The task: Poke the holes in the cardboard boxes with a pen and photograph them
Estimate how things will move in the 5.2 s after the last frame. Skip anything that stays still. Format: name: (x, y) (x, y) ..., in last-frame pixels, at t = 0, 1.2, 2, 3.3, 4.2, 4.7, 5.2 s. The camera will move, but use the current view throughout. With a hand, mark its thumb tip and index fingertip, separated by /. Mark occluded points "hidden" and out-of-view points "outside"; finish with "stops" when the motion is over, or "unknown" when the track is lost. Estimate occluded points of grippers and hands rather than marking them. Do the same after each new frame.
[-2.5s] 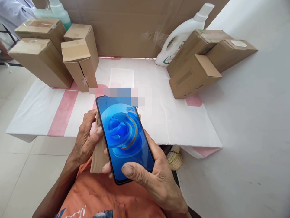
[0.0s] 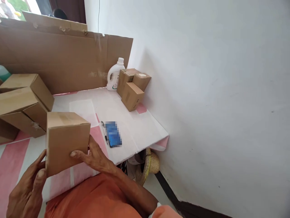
plain cardboard box: (67, 142) (150, 103) (149, 103) (152, 96) (142, 99) stops
cardboard box with torn corner: (25, 112) (25, 112) (25, 112) (25, 112) (32, 115) (67, 131) (81, 129)
left hand: (45, 168)/(46, 151) (132, 119)/(129, 119) (98, 133)/(101, 134) (151, 107)/(145, 107) (25, 123)/(27, 120) (39, 153)/(42, 146) (57, 150)/(64, 143)
right hand: (65, 161)/(73, 134) (144, 113)/(148, 112) (153, 109)/(159, 108) (145, 111)/(149, 107) (46, 127)/(45, 120) (87, 137)/(85, 129) unknown

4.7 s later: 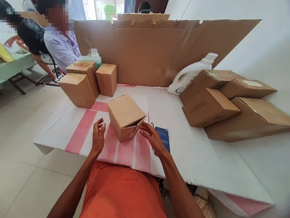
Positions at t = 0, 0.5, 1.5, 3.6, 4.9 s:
cardboard box with torn corner: (126, 117) (137, 122) (139, 125) (129, 153) (121, 133)
left hand: (104, 123)/(104, 119) (116, 129)/(118, 125) (129, 143)/(122, 118) (112, 125)/(111, 111) unknown

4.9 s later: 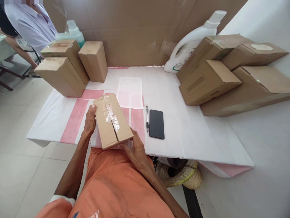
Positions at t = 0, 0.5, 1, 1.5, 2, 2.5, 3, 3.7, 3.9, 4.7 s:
cardboard box with torn corner: (112, 121) (115, 125) (124, 119) (137, 118) (106, 145) (118, 154) (128, 132) (131, 135) (128, 134) (128, 136)
right hand: (119, 143)/(124, 131) (138, 122)/(133, 120) (127, 130)/(132, 113) (164, 115)/(149, 110) (139, 131)/(120, 128) (133, 122)/(130, 121) (133, 140)/(140, 113) (145, 133)/(141, 118) (138, 131)/(136, 115) (132, 131)/(131, 114)

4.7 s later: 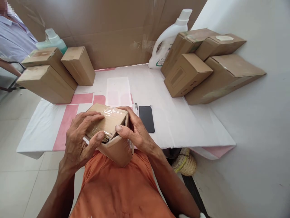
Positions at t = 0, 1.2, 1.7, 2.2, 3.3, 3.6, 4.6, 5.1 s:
cardboard box with torn corner: (111, 133) (94, 143) (92, 145) (87, 141) (101, 164) (104, 163) (109, 164) (107, 161)
left hand: (103, 129)/(104, 118) (101, 126)/(98, 111) (98, 129)/(93, 113) (88, 124)/(84, 102) (99, 149)/(110, 135) (102, 142)/(107, 129) (110, 138)/(108, 134) (109, 135)/(106, 130)
right hand: (113, 128)/(114, 113) (99, 118)/(91, 115) (103, 125)/(102, 118) (90, 147)/(95, 117) (127, 145)/(103, 132) (125, 134)/(106, 129) (151, 121)/(134, 113) (134, 120)/(136, 120)

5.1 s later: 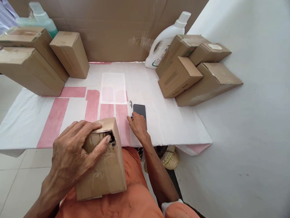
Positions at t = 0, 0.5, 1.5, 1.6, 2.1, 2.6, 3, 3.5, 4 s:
cardboard box with torn corner: (101, 160) (97, 158) (96, 157) (96, 156) (94, 153) (96, 156) (96, 156) (97, 160) (96, 160)
clear pen with black grip: (131, 110) (134, 109) (147, 129) (149, 130) (144, 135) (160, 139) (161, 144) (157, 149) (162, 155)
left hand: (105, 133)/(102, 128) (102, 131)/(99, 126) (99, 126)/(96, 123) (98, 125)/(96, 123) (94, 120)/(93, 119) (96, 123)/(95, 122) (88, 126)/(97, 122) (94, 132)/(101, 131) (92, 129)/(99, 130)
right hand: (128, 117)/(129, 117) (129, 110)/(132, 116) (134, 128)/(128, 128) (134, 127)/(129, 128) (131, 134)/(125, 131) (143, 133)/(137, 132) (131, 136)/(126, 135) (121, 139)/(114, 138) (120, 148)/(115, 155)

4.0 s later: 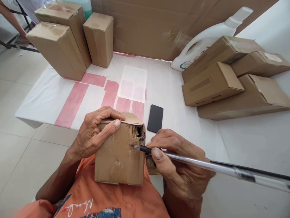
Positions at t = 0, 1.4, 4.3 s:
black smartphone: (155, 119) (156, 118) (155, 156)
cardboard box with torn corner: (120, 151) (118, 150) (109, 147)
clear pen with black grip: (211, 166) (145, 111) (145, 111)
left hand: (119, 120)/(124, 122) (114, 116)/(116, 118) (107, 111)/(114, 113)
right hand: (151, 145)/(148, 152) (150, 121)/(159, 123) (181, 150)/(136, 138)

